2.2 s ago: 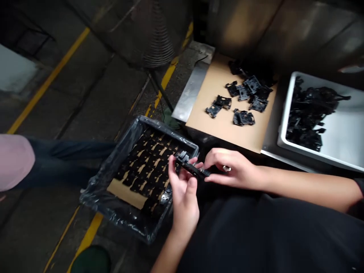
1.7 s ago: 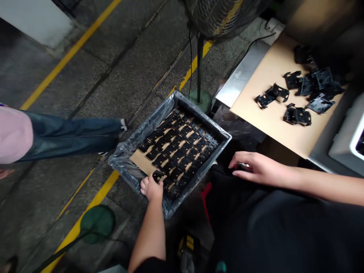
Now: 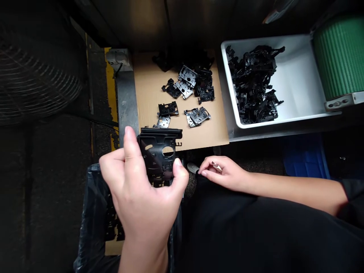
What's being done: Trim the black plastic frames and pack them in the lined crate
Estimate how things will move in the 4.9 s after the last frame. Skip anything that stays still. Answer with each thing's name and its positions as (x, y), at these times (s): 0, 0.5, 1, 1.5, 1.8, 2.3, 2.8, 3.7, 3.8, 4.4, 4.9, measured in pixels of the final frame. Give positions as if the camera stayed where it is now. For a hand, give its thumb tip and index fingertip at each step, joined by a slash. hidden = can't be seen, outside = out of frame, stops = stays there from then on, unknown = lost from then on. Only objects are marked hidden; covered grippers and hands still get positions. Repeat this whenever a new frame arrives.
black plastic frame: (159, 154) (135, 180) (127, 265) (145, 248) (149, 242) (146, 246) (160, 229) (229, 143) (230, 143) (227, 140) (221, 161)
small trimming knife: (217, 167) (210, 176) (181, 206) (172, 216) (174, 211) (183, 200) (186, 197) (283, 133) (285, 129) (284, 136) (279, 153)
left hand: (173, 163)/(128, 129) (151, 184)/(106, 171) (139, 247)/(133, 247) (149, 243)/(144, 242) (151, 241)/(146, 240) (148, 240)/(144, 238) unknown
right hand: (202, 174)/(202, 177) (196, 187)/(198, 188) (169, 221)/(179, 215) (163, 232)/(175, 221) (165, 224)/(176, 216) (172, 213)/(182, 207) (175, 212)/(182, 207) (258, 146)/(252, 139) (261, 144)/(253, 136) (256, 154)/(249, 140) (251, 178)/(245, 160)

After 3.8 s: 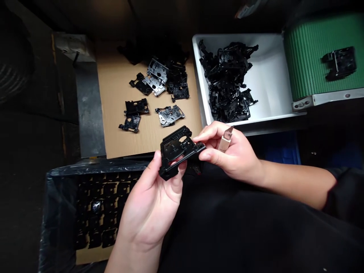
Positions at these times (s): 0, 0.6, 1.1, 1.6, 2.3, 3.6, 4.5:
black plastic frame: (180, 151) (170, 150) (153, 177) (135, 193) (123, 201) (126, 211) (92, 269)
small trimming knife: (225, 140) (223, 147) (215, 167) (195, 178) (189, 180) (225, 178) (197, 213)
left hand: (157, 154)/(170, 144) (152, 156)/(162, 148) (132, 194)/(145, 176) (107, 210)/(128, 186) (95, 215)/(116, 201) (98, 237)/(112, 206) outside/(77, 271)
right hand: (196, 157)/(198, 145) (192, 168)/(191, 151) (188, 194)/(182, 175) (170, 211)/(163, 187) (159, 223)/(155, 195) (184, 236)/(179, 204) outside/(148, 249)

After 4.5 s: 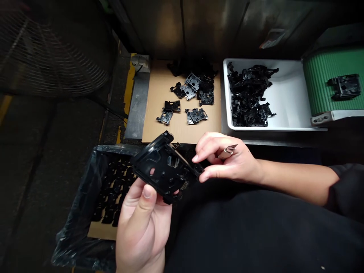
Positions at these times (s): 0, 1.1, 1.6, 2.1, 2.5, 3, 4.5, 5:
black plastic frame: (165, 168) (120, 239) (129, 230) hidden hidden hidden hidden hidden
small trimming knife: (227, 152) (158, 211) (165, 204) (228, 154) hidden hidden hidden hidden
black plastic frame: (344, 86) (344, 86) (344, 86) (344, 86) (333, 77) outside (329, 75) (272, 80)
black plastic frame: hidden hidden hidden hidden hidden (294, 91) (190, 81) (193, 70)
left hand: (152, 181)/(151, 173) (123, 235)/(117, 235) (130, 232)/(125, 231) unknown
right hand: (199, 188)/(195, 165) (154, 223)/(154, 218) (159, 216)/(161, 212) (219, 160)/(223, 158) (313, 92)/(317, 71) (332, 71)/(339, 46) (316, 81)/(320, 70) (262, 96)/(259, 71)

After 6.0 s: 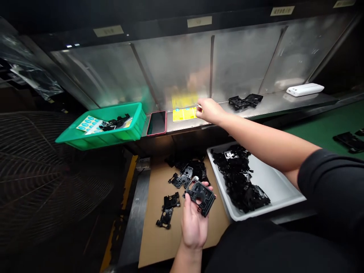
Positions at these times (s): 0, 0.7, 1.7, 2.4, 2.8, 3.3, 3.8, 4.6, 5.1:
small trimming knife: hidden (243, 189) (238, 216) (242, 183) (253, 181) (252, 188) (254, 191) (256, 197) (255, 199)
black plastic frame: (200, 196) (206, 196) (209, 195) (189, 166) (195, 165) hidden hidden hidden hidden
thin trimming pick: (196, 105) hidden hidden (225, 182) hidden hidden hidden hidden hidden
left hand: (186, 192)/(200, 183) (194, 192)/(213, 184) (199, 191)/(215, 187) (190, 160)/(190, 161) (199, 164)/(195, 159) (205, 173)/(202, 168) (204, 196)/(201, 190) (181, 178)/(178, 174) (174, 184)/(170, 181)
right hand: (198, 116)/(197, 115) (224, 207)/(223, 205) (226, 213)/(220, 218) (228, 182)/(226, 184) (238, 179)/(236, 181) (238, 187)/(236, 189) (241, 190)/(239, 192) (242, 196)/(240, 197) (239, 199)/(239, 200)

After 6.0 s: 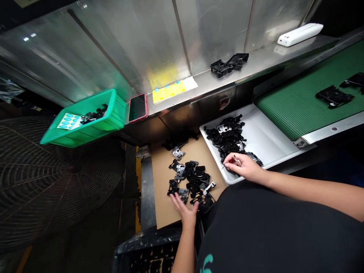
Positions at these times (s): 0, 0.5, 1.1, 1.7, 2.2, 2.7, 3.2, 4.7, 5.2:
small trimming knife: (237, 161) (237, 161) (241, 161) (243, 162) (295, 135) outside outside (359, 101) (360, 98)
black plastic frame: (334, 96) (334, 96) (334, 96) (334, 96) (334, 96) (328, 89) outside (181, 148) hidden
black plastic frame: (205, 202) (204, 202) (202, 200) (195, 188) hidden hidden hidden hidden hidden
thin trimming pick: (223, 167) (224, 168) (227, 167) (253, 150) (277, 135) (327, 105) outside hidden hidden
left hand: (194, 199)/(184, 191) (201, 208)/(194, 193) (196, 204)/(191, 194) (189, 192)/(181, 186) (232, 146)/(227, 139) (317, 103)/(304, 81) outside (183, 146)/(176, 146) (223, 118)/(215, 114)
right hand: (224, 165)/(225, 165) (225, 166)/(226, 166) (227, 167)/(228, 166) (229, 167)/(229, 165) (281, 135)/(278, 136) outside outside (351, 84)/(350, 89) (363, 77)/(354, 82)

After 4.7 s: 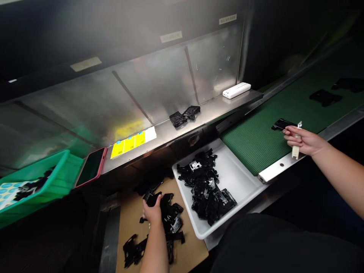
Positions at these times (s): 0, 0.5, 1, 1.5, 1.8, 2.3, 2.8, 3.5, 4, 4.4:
small trimming knife: (297, 142) (296, 140) (342, 138) outside outside outside (342, 156) (272, 198) (245, 207) (258, 205)
black plastic frame: (283, 125) (283, 125) (282, 124) (363, 113) outside (362, 126) (313, 147) (245, 187) (196, 197) hidden
thin trimming pick: hidden hidden hidden outside outside (353, 140) (303, 161) hidden hidden hidden
left hand: (158, 193)/(150, 194) (193, 159)/(186, 156) (280, 126)/(270, 117) (348, 142)/(320, 101) (357, 145)/(331, 99) (341, 157)/(315, 110) (303, 171)/(274, 127) (247, 194)/(225, 156) (201, 198)/(187, 183) (163, 179)/(152, 178)
right hand: (287, 127)/(287, 131) (292, 123)/(287, 127) (341, 118)/(333, 123) outside outside (361, 141)/(357, 140) (312, 161)/(306, 160) (253, 198)/(250, 201) (231, 208)/(225, 209) (247, 206)/(243, 206)

